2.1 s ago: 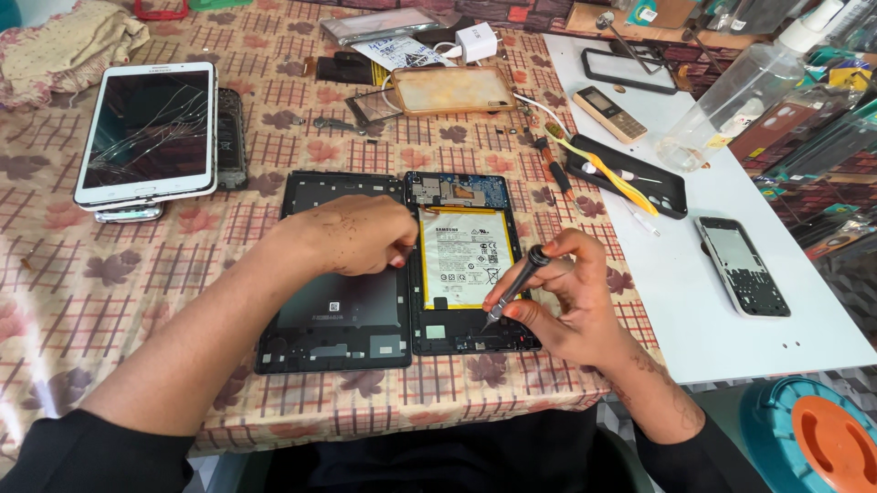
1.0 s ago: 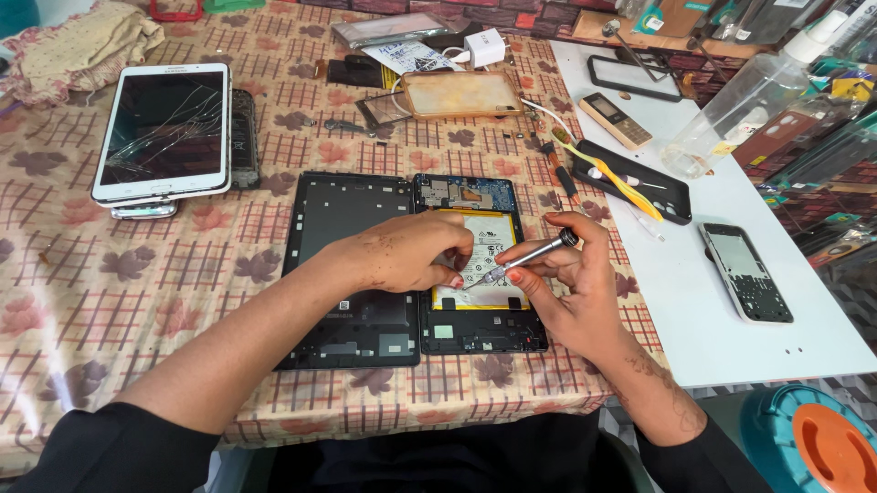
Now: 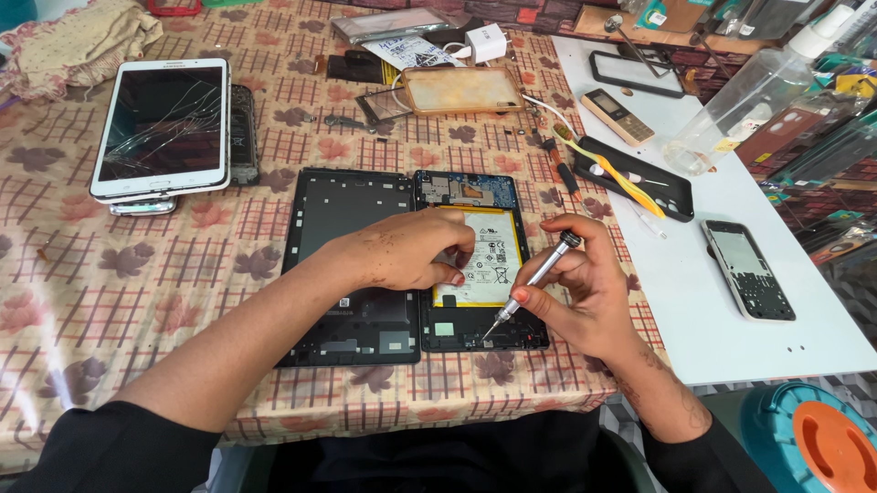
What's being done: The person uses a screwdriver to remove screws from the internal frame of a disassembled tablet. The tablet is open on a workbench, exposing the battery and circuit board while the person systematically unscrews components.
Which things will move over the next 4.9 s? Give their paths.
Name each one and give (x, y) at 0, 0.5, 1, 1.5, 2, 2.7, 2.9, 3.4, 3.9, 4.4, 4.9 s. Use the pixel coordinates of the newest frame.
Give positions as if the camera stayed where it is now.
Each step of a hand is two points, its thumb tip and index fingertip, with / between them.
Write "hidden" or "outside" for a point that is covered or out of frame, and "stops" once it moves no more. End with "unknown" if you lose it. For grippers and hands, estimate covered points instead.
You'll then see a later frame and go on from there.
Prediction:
silver precision screwdriver: (530, 285) (525, 288) (523, 287) (522, 288) (524, 289) (521, 300) (515, 297) (510, 293) (514, 301) (516, 305) (507, 301)
right hand: (519, 294)/(549, 228) (513, 298)/(535, 232) (512, 297)/(533, 233) (510, 299)/(532, 233) (512, 298)/(534, 232) (521, 314)/(545, 252) (525, 322)/(535, 255) (512, 325)/(539, 251) (513, 316)/(539, 265) (498, 342)/(545, 267) (510, 323)/(538, 270)

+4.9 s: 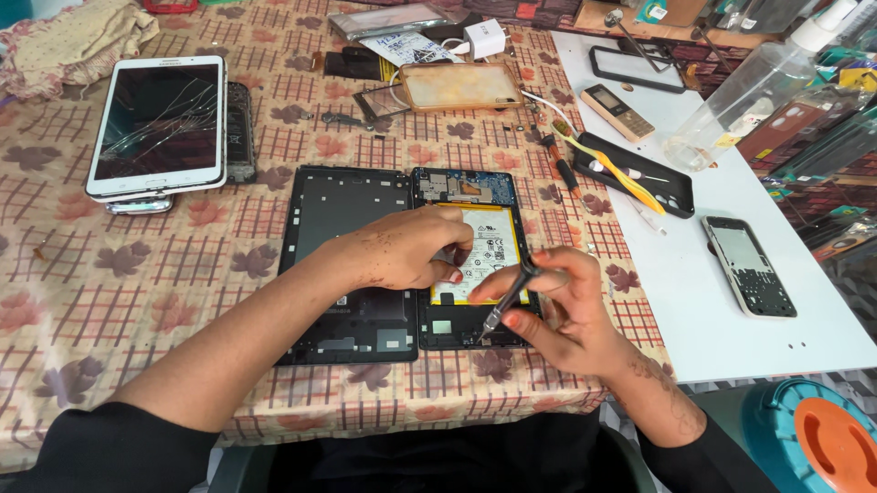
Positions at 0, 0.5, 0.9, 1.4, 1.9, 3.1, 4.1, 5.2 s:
silver precision screwdriver: (507, 300) (514, 294) (521, 299) (523, 300) (523, 298) (523, 291) (539, 264) (549, 259)
left hand: (457, 284)/(458, 260) (460, 285)/(459, 260) (433, 248)/(434, 229) (383, 258)/(392, 252) (378, 255)/(386, 256) (491, 283)/(492, 272) (480, 276)/(483, 266) (480, 277)/(483, 268)
right hand: (510, 322)/(538, 269) (503, 316)/(543, 254) (511, 320)/(551, 260) (511, 320)/(557, 263) (513, 317)/(563, 263) (510, 312)/(556, 251) (523, 277)/(582, 243) (535, 268)/(600, 217)

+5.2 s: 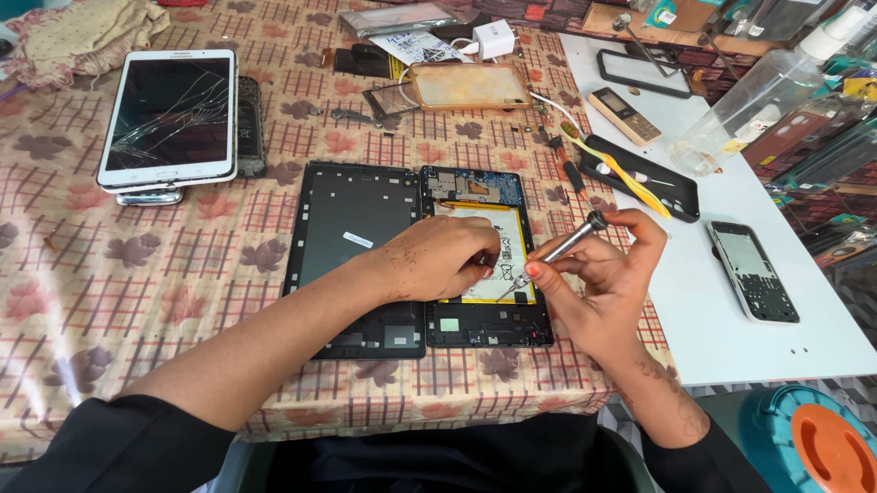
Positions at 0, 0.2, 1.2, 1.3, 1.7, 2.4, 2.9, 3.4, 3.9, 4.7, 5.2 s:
silver precision screwdriver: (551, 257) (552, 255) (493, 210) (479, 208) (453, 244) (457, 238) (456, 237) (457, 239) (458, 241) (458, 238) (474, 232)
left hand: (482, 274)/(484, 266) (482, 277)/(480, 267) (341, 148)/(354, 140) (335, 156)/(350, 136) (424, 223)/(409, 157) (436, 242)/(419, 175) (435, 241)/(421, 174) (434, 241)/(420, 173) (434, 242)/(421, 173) (425, 304)/(437, 179) (428, 307)/(440, 182)
right hand: (537, 265)/(603, 216) (540, 262)/(606, 212) (492, 216)/(520, 154) (481, 215)/(504, 151) (454, 250)/(466, 181) (455, 245)/(477, 179) (455, 241)/(478, 178) (460, 246)/(474, 178) (460, 250)/(470, 180) (462, 250)/(472, 178) (479, 239)/(495, 163)

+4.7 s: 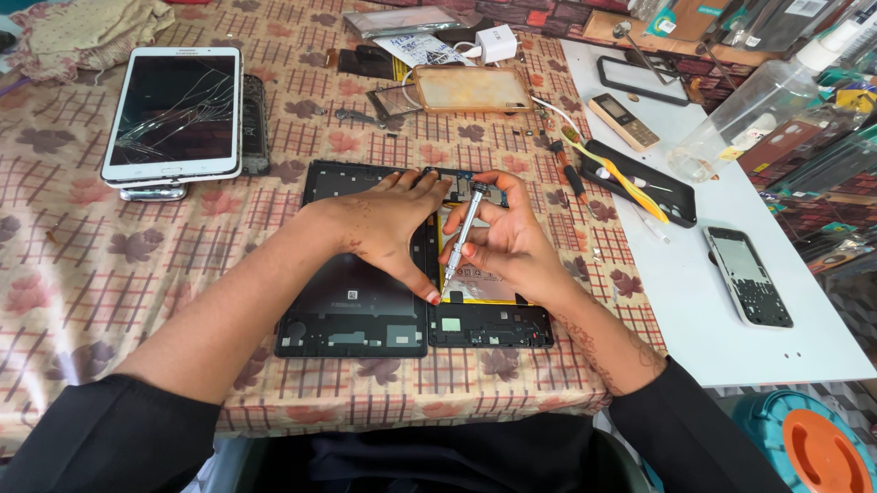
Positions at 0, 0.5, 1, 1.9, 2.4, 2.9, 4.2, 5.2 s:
silver precision screwdriver: (460, 240) (477, 234) (477, 234) (467, 238) (461, 245) (460, 255) (462, 258) (475, 256)
right hand: (465, 251)/(476, 181) (482, 241)/(499, 166) (481, 239)/(497, 164) (467, 248)/(486, 177) (461, 267)/(480, 187) (460, 293)/(484, 221) (459, 284)/(493, 228) (442, 287)/(498, 213)

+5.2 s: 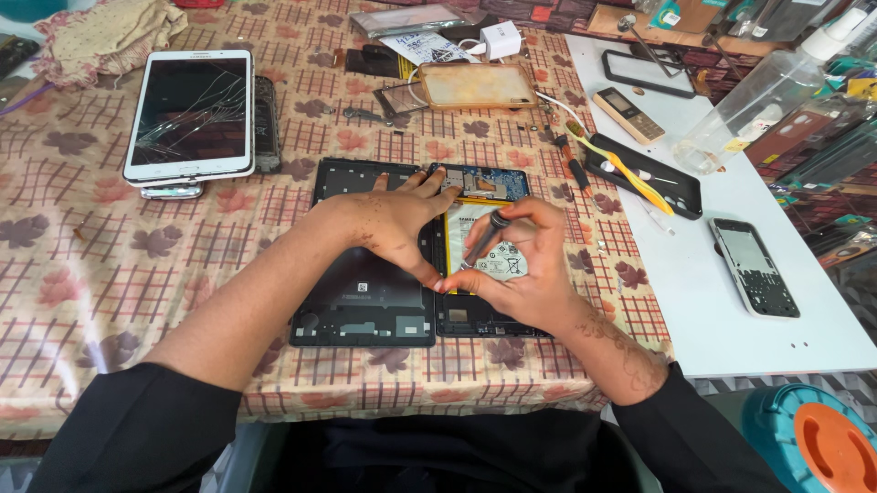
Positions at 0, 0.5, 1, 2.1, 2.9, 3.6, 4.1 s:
silver precision screwdriver: (478, 249) (475, 252) (465, 243) (470, 249) (471, 247) (538, 175) (507, 199)
left hand: (432, 298)/(450, 186) (431, 298)/(449, 188) (431, 298)/(449, 189) (428, 298)/(449, 192) (429, 299)/(449, 191) (427, 265)/(439, 166) (415, 255)/(430, 165)
right hand: (446, 280)/(500, 206) (455, 284)/(501, 215) (462, 268)/(489, 201) (459, 274)/(496, 213) (459, 290)/(501, 209) (533, 170)/(576, 145) (499, 199)/(523, 161)

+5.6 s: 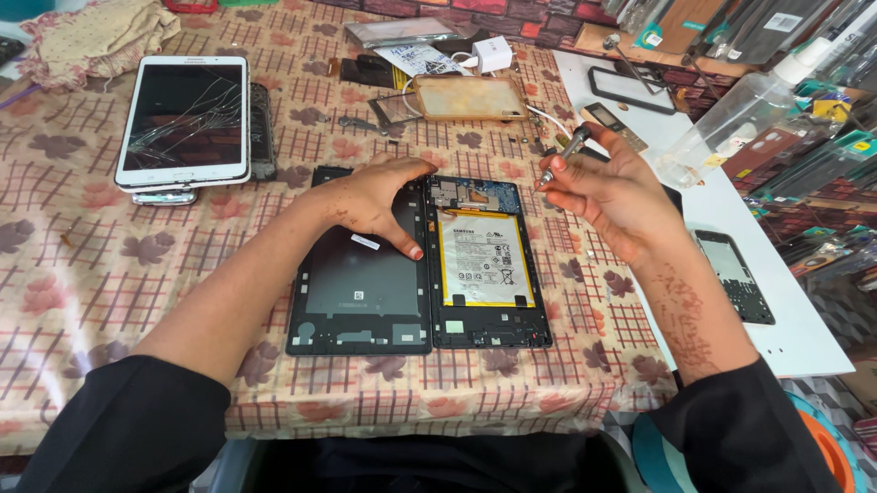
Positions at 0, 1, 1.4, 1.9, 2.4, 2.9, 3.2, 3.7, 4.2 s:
silver precision screwdriver: (560, 160) (577, 107) (563, 123) (550, 137) (550, 136) (549, 139) stops
left hand: (412, 262)/(432, 164) (421, 262)/(429, 160) (449, 282)/(437, 159) (447, 281)/(438, 155) (448, 282)/(437, 163) (450, 281)/(432, 173) (435, 267)/(431, 151) (417, 249)/(412, 175) (420, 242)/(416, 178)
right hand: (563, 163)/(582, 123) (555, 132)/(631, 67) (551, 155)/(600, 86) (540, 163)/(579, 91) (542, 164)/(578, 90) (539, 166)/(576, 93) (527, 162)/(571, 99) (536, 161)/(571, 100) (542, 163)/(576, 99)

